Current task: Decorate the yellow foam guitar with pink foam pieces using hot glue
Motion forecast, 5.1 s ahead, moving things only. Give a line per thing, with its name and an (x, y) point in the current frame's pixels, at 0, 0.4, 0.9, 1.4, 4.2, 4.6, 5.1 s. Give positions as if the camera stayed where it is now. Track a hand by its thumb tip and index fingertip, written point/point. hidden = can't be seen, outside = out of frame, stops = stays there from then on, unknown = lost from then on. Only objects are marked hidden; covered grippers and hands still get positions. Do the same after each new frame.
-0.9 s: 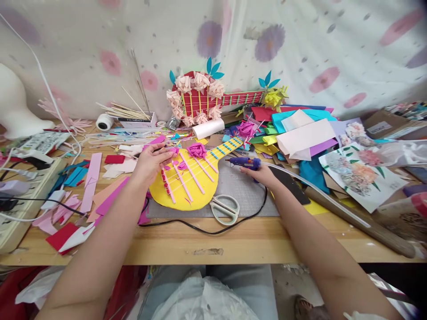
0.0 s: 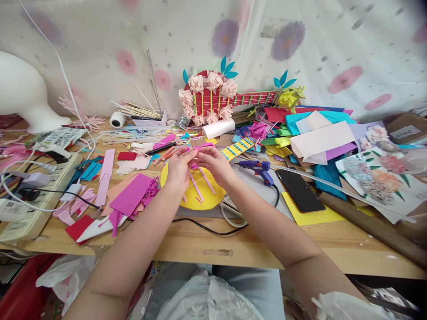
small pink foam rose: (193, 155) (193, 153) (193, 148) (192, 148) (184, 149) stops
left hand: (197, 150)/(187, 149) (194, 148)/(185, 147) (194, 147)/(187, 146) (196, 148)/(187, 146) (189, 153)/(186, 143) (190, 157)/(189, 142) (187, 159)/(190, 141)
right hand: (196, 154)/(200, 152) (191, 147)/(195, 151) (192, 146)/(196, 150) (193, 145)/(198, 150) (189, 149)/(188, 149) stops

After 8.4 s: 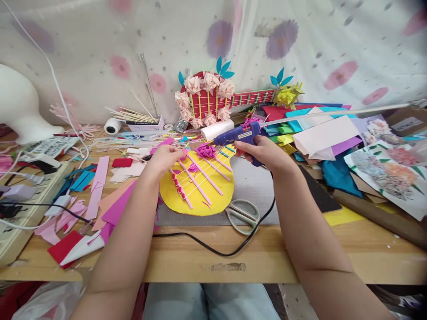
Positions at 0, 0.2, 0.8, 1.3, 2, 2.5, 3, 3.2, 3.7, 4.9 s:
blue hot glue gun: (240, 134) (228, 141) (218, 149) (214, 152) (215, 149) (242, 139) (266, 157) (261, 159) (264, 161) (264, 161)
yellow foam guitar: (200, 176) (200, 176) (200, 176) (200, 176) (200, 176) (200, 176) (201, 176) (200, 176) (201, 181) (209, 173)
left hand: (188, 156)/(183, 157) (190, 158)/(186, 160) (191, 164)/(186, 164) (190, 165)/(185, 165) (193, 166)/(186, 168) (184, 158)/(180, 160) (167, 151)/(164, 154) (171, 156)/(166, 158) (173, 160)/(168, 161) (172, 154)/(166, 156)
right hand: (233, 143)/(240, 153) (221, 148)/(230, 157) (212, 157)/(220, 161) (211, 159)/(213, 157) (212, 157)/(216, 160) (238, 153)/(241, 159) (257, 166)/(260, 165) (254, 167)/(258, 166) (261, 177)/(276, 178) (235, 152)/(229, 148)

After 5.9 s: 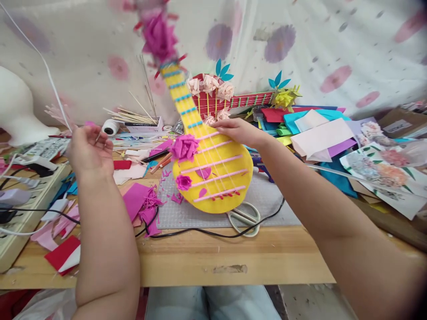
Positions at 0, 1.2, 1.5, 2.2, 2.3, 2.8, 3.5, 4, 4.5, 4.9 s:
yellow foam guitar: (208, 162) (205, 168) (205, 168) (205, 168) (205, 168) (198, 166) (193, 153) (196, 151) stops
small pink foam rose: (183, 182) (207, 183) (207, 183) (207, 183) (207, 183) (204, 183) (209, 161) (212, 163) stops
pink foam petal: (90, 124) (208, 144) (213, 147) (214, 149) (215, 148) (221, 158) stops
left hand: (97, 130)/(94, 127) (210, 147)/(207, 147) (215, 151)/(213, 150) (220, 152)/(217, 151) (219, 152)/(217, 149) (171, 173)/(176, 150) (169, 165)/(171, 143) (203, 174)/(211, 153) (210, 173)/(216, 161) (211, 172)/(211, 172)
right hand: (215, 132)/(209, 130) (215, 141)/(215, 138) (212, 154)/(214, 148) (216, 150)/(218, 150) (218, 149)/(220, 149) (219, 158)/(224, 152) (221, 172)/(225, 165) (215, 172)/(219, 166) stops

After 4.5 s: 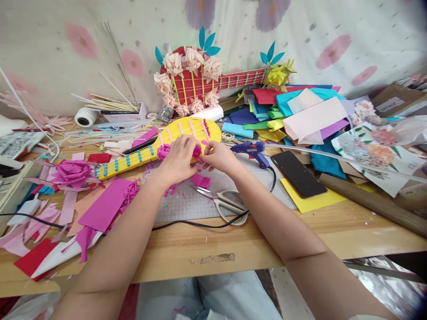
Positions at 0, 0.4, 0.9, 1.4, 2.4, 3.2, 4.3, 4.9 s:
left hand: (196, 163)/(201, 150) (197, 161)/(197, 162) (195, 159)/(195, 161) (194, 159)/(193, 161) (193, 158)/(193, 161) (193, 158)/(196, 150) (163, 143)/(163, 134) (194, 137)/(196, 138)
right hand: (201, 161)/(205, 155) (201, 160)/(205, 155) (201, 160)/(203, 153) (206, 161)/(207, 154) (201, 158)/(204, 156) (201, 160)/(202, 154) (212, 156)/(215, 157) (254, 172)/(262, 179)

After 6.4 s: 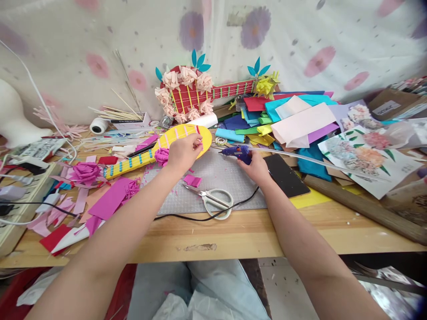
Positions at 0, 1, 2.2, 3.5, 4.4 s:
blue hot glue gun: (238, 152) (241, 152) (242, 153) (244, 153) (226, 162)
pale-handled scissors: (213, 200) (213, 200) (210, 211) (146, 199) (146, 199)
left hand: (200, 148)/(203, 141) (209, 171)/(209, 170) (220, 184)/(217, 189) (203, 166)/(204, 170) (201, 168)/(199, 167)
right hand: (236, 159)/(244, 154) (235, 159)/(240, 160) (237, 159)/(241, 161) (236, 158)/(238, 162) (222, 169)/(230, 174)

